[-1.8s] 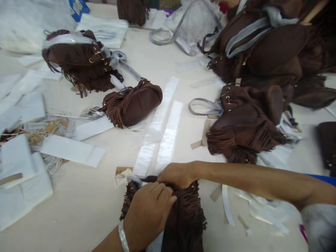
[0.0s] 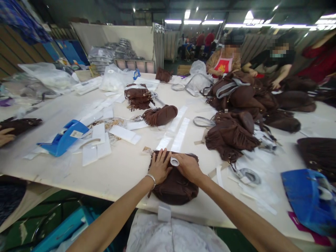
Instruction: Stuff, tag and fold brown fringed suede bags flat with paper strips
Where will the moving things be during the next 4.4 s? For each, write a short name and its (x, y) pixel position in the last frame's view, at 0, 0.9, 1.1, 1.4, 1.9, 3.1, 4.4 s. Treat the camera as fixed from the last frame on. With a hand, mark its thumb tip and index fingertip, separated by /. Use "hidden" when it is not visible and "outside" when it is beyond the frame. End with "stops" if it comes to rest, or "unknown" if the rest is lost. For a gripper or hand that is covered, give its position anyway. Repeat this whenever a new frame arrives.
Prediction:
brown fringed suede bag: (174, 178) (174, 170) (173, 168) (176, 159) (179, 149) (181, 152) (183, 150)
long translucent paper strip: (179, 137) (179, 137) (179, 136) (171, 199) (179, 188) (189, 123) (189, 123)
left hand: (171, 166)/(172, 153) (149, 186)/(153, 179) (166, 199)/(171, 189) (175, 191)/(177, 179) (182, 167)/(183, 160) (176, 161)/(181, 156) (179, 163)/(185, 150)
right hand: (176, 164)/(172, 157) (187, 177)/(176, 166) (186, 171)/(176, 161) (187, 160)/(179, 153) (189, 150)/(182, 144) (191, 163)/(181, 154) (185, 174)/(183, 159)

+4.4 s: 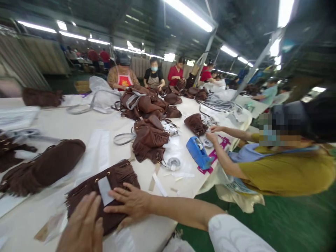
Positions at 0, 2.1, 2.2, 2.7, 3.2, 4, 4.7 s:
brown fringed suede bag: (102, 196) (88, 209) (88, 209) (100, 203) (100, 200) (99, 199) (105, 194)
white rectangular foam pad: hidden (78, 248) (117, 250) (132, 248) (119, 218) (123, 212) (126, 212)
left hand: (96, 227)/(91, 207) (89, 233)/(94, 214) (112, 245)/(117, 227) (98, 222)/(98, 210) (59, 248)/(87, 216) (108, 217)/(113, 211) (122, 228)/(122, 203)
right hand: (118, 225)/(106, 209) outside/(99, 230) outside (128, 248)/outside (109, 232)/(114, 236) (109, 225)/(106, 235) (140, 189)/(136, 184)

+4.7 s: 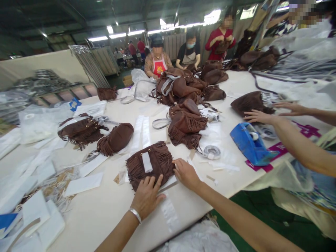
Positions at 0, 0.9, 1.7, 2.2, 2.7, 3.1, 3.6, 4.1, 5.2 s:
brown fringed suede bag: (150, 166) (152, 165) (154, 168) (146, 168) (142, 174) (141, 173) (143, 172) (141, 172) (144, 168)
left hand: (163, 194)/(163, 176) (172, 184)/(166, 184) (174, 181)/(176, 171) (169, 185)/(170, 180) (157, 188)/(161, 185) (130, 196)/(130, 189) (130, 191)/(135, 188) (120, 179)/(123, 175) (131, 159)/(132, 159)
right hand: (177, 169)/(173, 164) (165, 142)/(164, 140) (154, 143)/(160, 145) (163, 156)/(161, 157) (156, 171)/(153, 168) (149, 189)/(145, 183) (148, 189)/(140, 185) (143, 198)/(142, 195) (140, 194)/(138, 195)

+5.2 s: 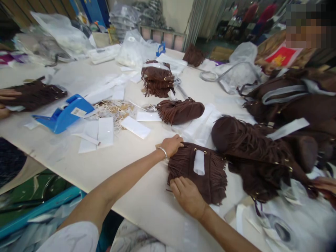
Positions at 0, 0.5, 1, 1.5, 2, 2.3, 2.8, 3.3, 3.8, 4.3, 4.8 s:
brown fringed suede bag: (197, 172) (197, 172) (197, 172) (199, 172) (201, 173) (202, 173) (203, 176) (203, 177) (203, 180) (196, 179) (196, 177)
left hand: (183, 145)/(182, 145) (183, 145)/(182, 144) (183, 146)/(182, 145) (183, 148)/(183, 144) (189, 190)/(197, 185) (196, 202)/(207, 195) (197, 207)/(207, 198) (197, 208)/(206, 198) (193, 210)/(204, 203) (190, 205)/(201, 201) (183, 200)/(198, 200)
right hand: (173, 188)/(171, 185) (172, 190)/(171, 189) (171, 187)/(170, 188) (172, 190)/(171, 188) (221, 208)/(209, 193) (220, 205)/(209, 192) (215, 215)/(211, 197) (212, 210)/(211, 197) (209, 217)/(209, 204) (211, 198)/(215, 177) (203, 183)/(195, 169)

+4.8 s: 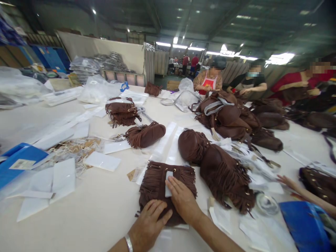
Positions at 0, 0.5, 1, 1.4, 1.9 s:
left hand: (161, 222)/(173, 214) (169, 214)/(170, 204) (170, 215)/(172, 202) (170, 214)/(175, 194) (169, 210)/(173, 192)
right hand: (176, 194)/(166, 183) (176, 201)/(168, 190) (199, 206)/(193, 198) (182, 230)/(176, 210) unknown

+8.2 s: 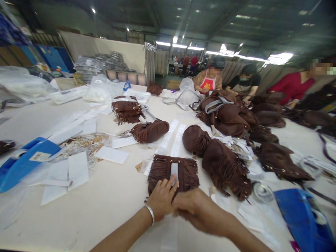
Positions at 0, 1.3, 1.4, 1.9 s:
long translucent paper strip: (169, 228) (170, 234) (172, 209) (174, 185)
left hand: (178, 203)/(178, 184) (175, 198)/(178, 183) (173, 196)/(178, 183) (167, 190)/(176, 182)
right hand: (178, 209)/(174, 217) outside (181, 205)/(179, 208) (176, 165)/(175, 166)

